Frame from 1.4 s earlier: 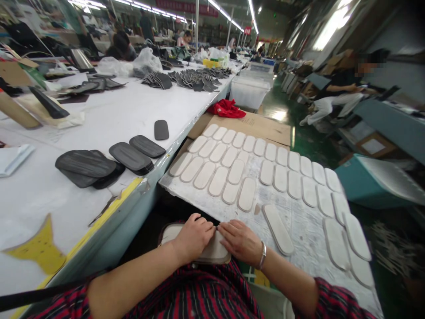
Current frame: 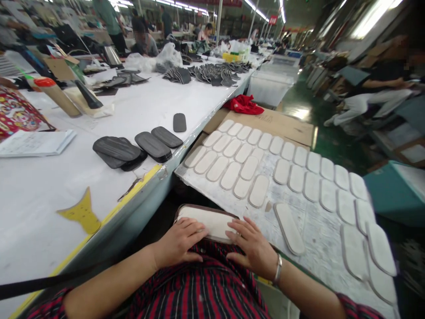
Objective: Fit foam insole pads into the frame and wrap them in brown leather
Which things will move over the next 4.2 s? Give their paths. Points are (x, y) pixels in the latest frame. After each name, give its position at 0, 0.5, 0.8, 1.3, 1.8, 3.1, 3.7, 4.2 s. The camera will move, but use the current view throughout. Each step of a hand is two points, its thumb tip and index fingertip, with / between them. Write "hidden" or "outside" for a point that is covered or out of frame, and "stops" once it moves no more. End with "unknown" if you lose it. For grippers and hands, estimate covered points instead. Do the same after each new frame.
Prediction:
white foam pad in brown-edged oval frame: (209, 224) (207, 224) (207, 220) (200, 220) (200, 222) (205, 222) stops
yellow forked scraper tool: (82, 214) (82, 214) (82, 214) (82, 214) (82, 214) (251, 233) (241, 227) (248, 233)
left hand: (201, 262)/(209, 233) (209, 246)/(213, 238) (212, 236)/(213, 235) (183, 240)/(179, 204) (184, 232)/(181, 207) (229, 253)/(232, 213) (225, 251)/(231, 207) (225, 245)/(232, 214)
right hand: (231, 250)/(226, 232) (233, 246)/(228, 248) (230, 240)/(228, 239) (201, 245)/(203, 203) (193, 238)/(195, 207) (255, 222)/(256, 233) (241, 210)/(243, 220) (246, 217)/(249, 231)

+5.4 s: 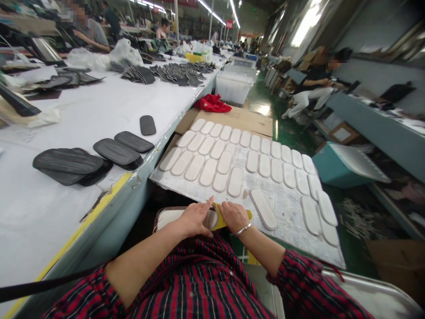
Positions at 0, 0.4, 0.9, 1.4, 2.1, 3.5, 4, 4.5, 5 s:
white foam pad in brown-edged oval frame: (186, 220) (189, 223) (188, 224) (190, 224) (185, 225) (186, 226) (186, 225) (191, 227) (191, 224)
yellow forked scraper tool: (222, 217) (211, 207) (174, 208) (180, 213) (169, 258) (178, 258) (153, 256) (159, 260) hidden
left hand: (212, 237)/(214, 198) (142, 210)/(148, 200) (140, 212)/(164, 207) (156, 214)/(165, 208) (133, 221)/(155, 211) (128, 224)/(147, 215) (144, 205)/(169, 205) (162, 209)/(171, 214) (158, 209)/(167, 209)
right hand: (219, 206)/(222, 211) (202, 195)/(209, 202) (153, 204)/(165, 203) (161, 209)/(172, 210) (163, 253)/(165, 252) (170, 247)/(172, 249) (148, 246)/(148, 253) (156, 249)/(153, 256) unknown

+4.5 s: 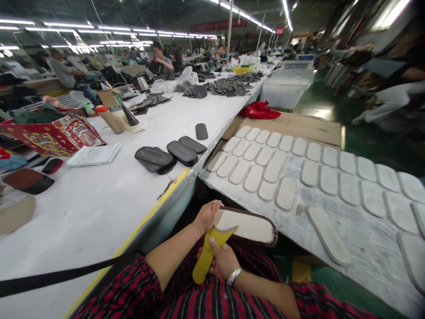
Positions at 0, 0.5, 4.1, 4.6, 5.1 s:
yellow forked scraper tool: (211, 248) hidden (113, 218) stops
left hand: (219, 202)/(224, 209) (216, 201)/(220, 204) (212, 210)/(208, 219) stops

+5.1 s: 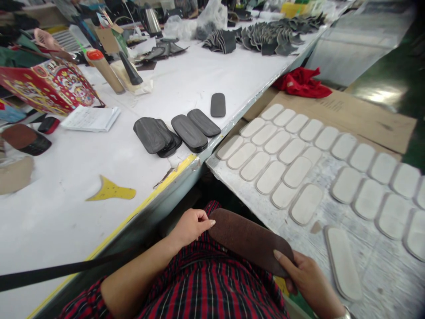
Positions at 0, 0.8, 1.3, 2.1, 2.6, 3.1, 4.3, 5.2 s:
brown oval leather piece: (250, 240) (251, 242) (246, 238) (248, 236) (250, 237) (249, 236) (245, 240) (238, 233)
left hand: (215, 221)/(207, 228) (215, 222)/(206, 228) (217, 222)/(207, 229) (242, 251)/(256, 244) (247, 255)/(255, 240) (274, 268)/(275, 253) (226, 240)/(212, 214) (225, 243)/(209, 211)
right hand: (273, 251)/(278, 268) (274, 250)/(277, 265) (275, 251)/(276, 264) (288, 256)/(291, 268) (293, 256)/(294, 268) (288, 253)/(293, 265) (262, 277)/(272, 244) (243, 251)/(259, 220)

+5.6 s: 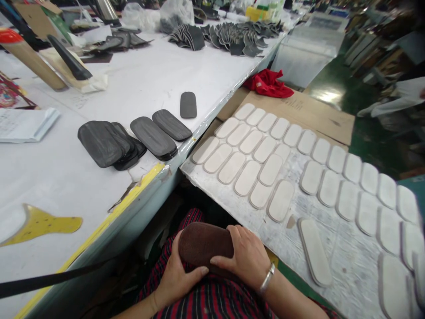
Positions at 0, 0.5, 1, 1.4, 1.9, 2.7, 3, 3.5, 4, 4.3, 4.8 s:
brown oval leather piece: (214, 249) (212, 250) (213, 252) (216, 253) (219, 256) (223, 257) (209, 258) (212, 254) (216, 256) (214, 256) (220, 259)
left hand: (201, 265)/(180, 230) (202, 264)/(182, 231) (202, 263)/(182, 231) (201, 263)/(182, 232) (201, 264)/(183, 233) (181, 254)/(182, 230) (182, 255)/(185, 231) (183, 257)/(185, 234) (201, 266)/(184, 233) (203, 260)/(189, 220) (218, 240)/(215, 236)
right hand: (212, 259)/(225, 234) (207, 254)/(221, 235) (209, 231)/(220, 234) (217, 254)/(226, 235) (225, 235)/(233, 241) (180, 241)/(180, 216) (192, 227)/(196, 208) (217, 285)/(220, 232) (218, 274)/(231, 235) (220, 256)/(230, 242) (224, 243)/(233, 243)

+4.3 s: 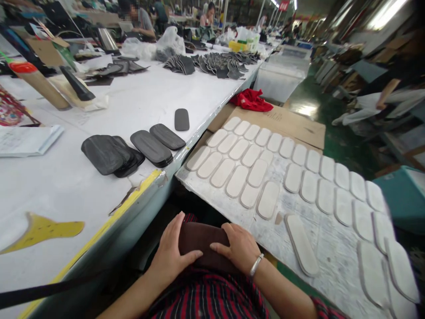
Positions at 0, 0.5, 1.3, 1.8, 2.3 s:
brown oval leather piece: (207, 245) (213, 247) (212, 250) (214, 258) (216, 248)
left hand: (198, 250)/(184, 215) (210, 231)/(208, 228) (197, 233)/(200, 225) (196, 238)/(200, 230) (189, 247)/(188, 217)
right hand: (213, 245)/(222, 233) (216, 233)/(224, 235) (213, 241)/(211, 232) (213, 243)/(215, 240) (247, 263)/(246, 237)

